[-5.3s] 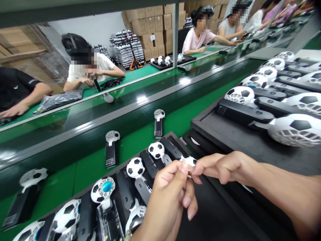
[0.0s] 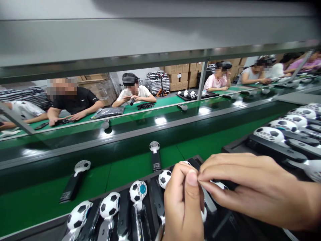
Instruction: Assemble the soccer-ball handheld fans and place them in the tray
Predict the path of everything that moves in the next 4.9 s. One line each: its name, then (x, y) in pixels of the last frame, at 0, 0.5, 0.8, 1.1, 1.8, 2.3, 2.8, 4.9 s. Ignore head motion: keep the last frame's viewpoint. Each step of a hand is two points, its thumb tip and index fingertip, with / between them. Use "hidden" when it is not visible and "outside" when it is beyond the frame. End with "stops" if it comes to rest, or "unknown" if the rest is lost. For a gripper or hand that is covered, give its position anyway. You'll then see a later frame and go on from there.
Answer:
soccer-ball handheld fan: (155, 156) (155, 156) (155, 156) (155, 156) (174, 142) (214, 151) (221, 164) outside
soccer-ball handheld fan: (74, 181) (74, 181) (74, 181) (74, 181) (100, 175) (152, 137) (221, 161) hidden
left hand: (190, 172)/(200, 190) (189, 169)/(201, 192) (190, 171)/(202, 192) (171, 159)/(172, 158) (107, 165)/(104, 165) (148, 133)/(155, 141) (202, 160)/(206, 156) unknown
right hand: (204, 179)/(204, 192) (202, 178)/(199, 190) (202, 179)/(204, 192) (195, 181)/(209, 188) (166, 142)/(167, 142) (209, 137)/(207, 140) (214, 151)/(209, 155) unknown

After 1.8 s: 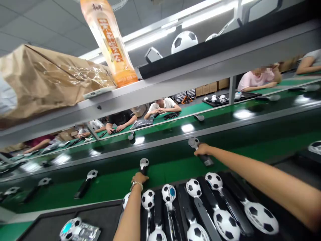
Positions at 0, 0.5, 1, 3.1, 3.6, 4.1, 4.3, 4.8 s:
soccer-ball handheld fan: (201, 151) (243, 163) (254, 178) hidden hidden hidden hidden hidden
soccer-ball handheld fan: (142, 172) (184, 147) (249, 167) hidden hidden hidden hidden hidden
left hand: (146, 165)/(143, 165) (176, 142)/(182, 149) (224, 169)/(229, 166) unknown
right hand: (192, 150)/(194, 150) (233, 149)/(232, 152) (241, 163)/(235, 166) unknown

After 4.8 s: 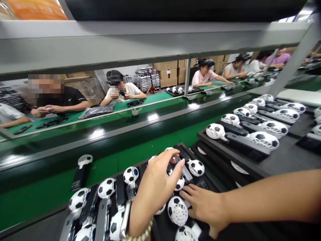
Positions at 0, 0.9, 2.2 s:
soccer-ball handheld fan: (195, 229) (220, 145) (203, 147)
soccer-ball handheld fan: (182, 205) (204, 169) (177, 151)
left hand: (184, 162)/(182, 156) (217, 160)/(205, 150) (171, 137)/(190, 145)
right hand: outside/(189, 213) (221, 135)/(199, 147) (200, 140)/(192, 139)

